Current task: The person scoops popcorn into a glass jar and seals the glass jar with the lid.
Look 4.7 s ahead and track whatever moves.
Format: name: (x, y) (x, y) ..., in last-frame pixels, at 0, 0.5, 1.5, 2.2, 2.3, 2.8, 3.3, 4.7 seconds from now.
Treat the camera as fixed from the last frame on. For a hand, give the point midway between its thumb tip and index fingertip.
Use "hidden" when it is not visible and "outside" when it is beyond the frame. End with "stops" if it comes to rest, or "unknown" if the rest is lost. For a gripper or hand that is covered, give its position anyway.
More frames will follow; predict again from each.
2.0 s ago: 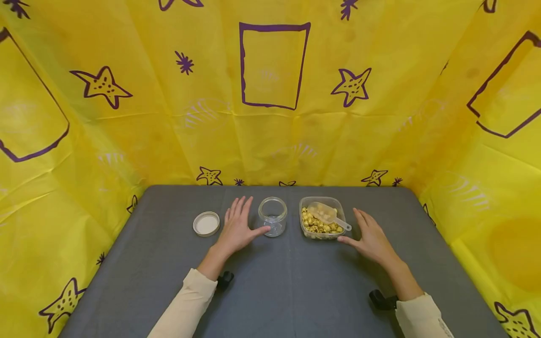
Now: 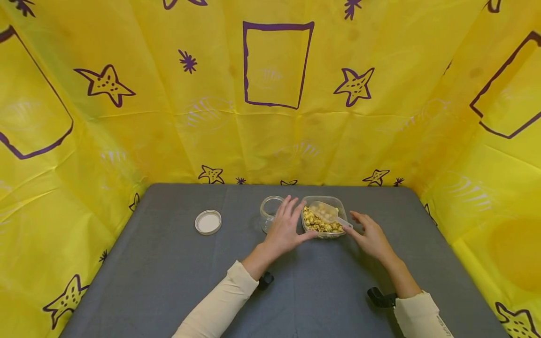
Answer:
translucent plastic scoop: (327, 213) (327, 213) (335, 214) (355, 212) (355, 212) (352, 213) (342, 218) (339, 221)
right hand: (346, 220) (346, 223) (355, 213) (371, 197) (372, 198) (369, 200) (360, 209) (355, 216)

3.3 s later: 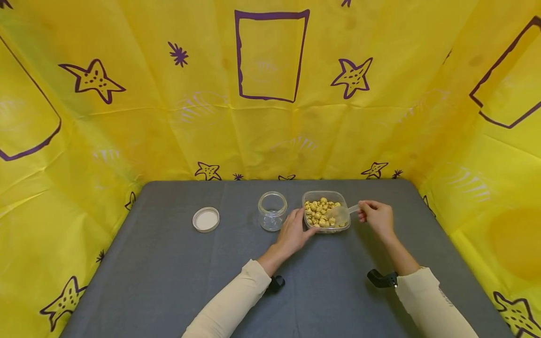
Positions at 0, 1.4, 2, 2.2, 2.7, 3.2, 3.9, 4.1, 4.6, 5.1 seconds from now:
translucent plastic scoop: (341, 213) (338, 216) (339, 215) (340, 212) (343, 210) (344, 209) (345, 207) (344, 206) (343, 201) (339, 198)
left hand: (309, 218) (310, 218) (309, 219) (310, 218) (312, 219) (312, 219) (311, 219) (312, 218) (313, 213) (310, 205)
right hand: (359, 203) (354, 210) (360, 211) (363, 209) (366, 207) (367, 205) (369, 201) (369, 199) (367, 194) (363, 190)

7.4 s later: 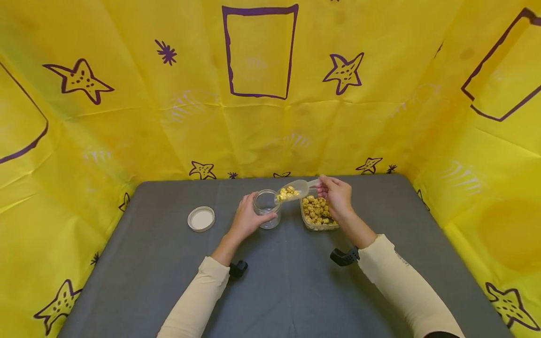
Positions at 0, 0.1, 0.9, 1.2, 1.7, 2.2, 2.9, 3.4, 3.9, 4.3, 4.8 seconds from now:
translucent plastic scoop: (297, 190) (295, 190) (278, 192) (278, 192) (282, 191) (285, 190) (292, 187) (301, 185) (311, 183) (321, 184) (331, 188)
left hand: (264, 204) (264, 204) (263, 204) (264, 204) (263, 204) (263, 204) (263, 199) (267, 193) (276, 192) (285, 197) (297, 206)
right hand: (316, 177) (315, 175) (286, 171) (285, 172) (299, 172) (304, 173) (313, 169) (324, 167) (336, 167) (347, 169) (358, 173)

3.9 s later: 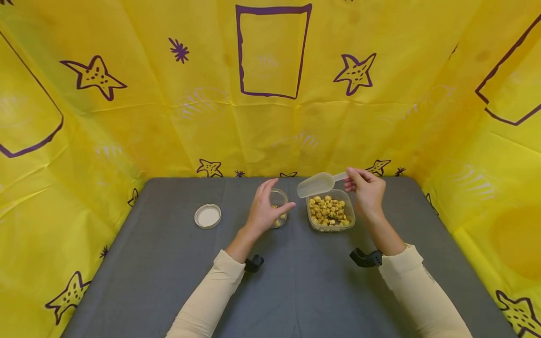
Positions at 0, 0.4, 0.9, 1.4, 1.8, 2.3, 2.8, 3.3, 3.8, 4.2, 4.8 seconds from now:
translucent plastic scoop: (320, 183) (329, 184) (340, 189) (347, 192) (351, 195) (356, 197) (351, 200) (344, 201) (344, 202) (339, 205) (339, 206)
left hand: (284, 192) (293, 197) (304, 206) (310, 214) stops
right hand: (346, 168) (356, 170) (367, 175) (372, 178) (374, 180) (376, 182) (369, 186) (361, 187) (362, 191) (358, 197) (357, 200)

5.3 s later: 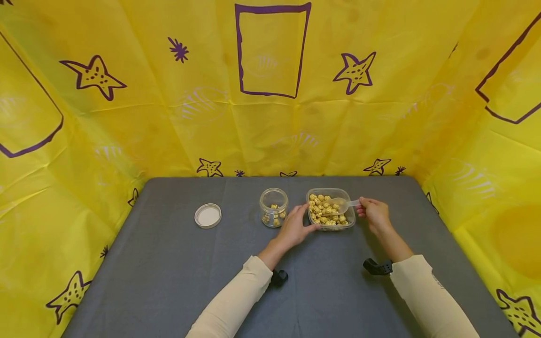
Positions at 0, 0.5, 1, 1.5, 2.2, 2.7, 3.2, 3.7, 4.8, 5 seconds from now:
translucent plastic scoop: (340, 206) (341, 205) (343, 202) (346, 201) (346, 200) (346, 199) (346, 197) (344, 195) (342, 192) (342, 191)
right hand: (358, 199) (360, 199) (367, 195) (371, 193) (370, 192) (370, 190) (370, 188) (370, 186) (367, 181) (366, 181)

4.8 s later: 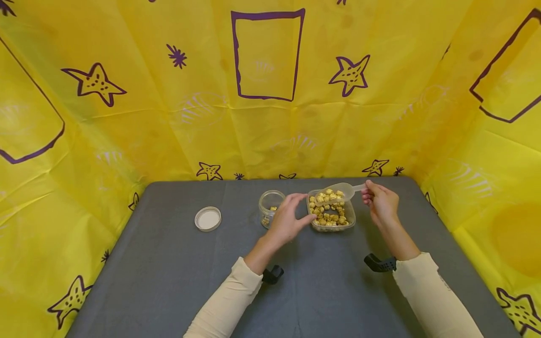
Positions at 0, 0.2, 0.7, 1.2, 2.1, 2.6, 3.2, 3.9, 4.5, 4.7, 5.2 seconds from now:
translucent plastic scoop: (340, 192) (340, 192) (334, 191) (327, 191) (312, 191) (308, 192) (301, 189) (290, 188) stops
left hand: (310, 206) (308, 205) (303, 202) (292, 199) (272, 200) (268, 203) stops
right hand: (364, 182) (363, 182) (359, 179) (352, 179) (337, 179) (331, 181) (323, 176) (303, 169) (298, 170) (293, 170) (299, 171)

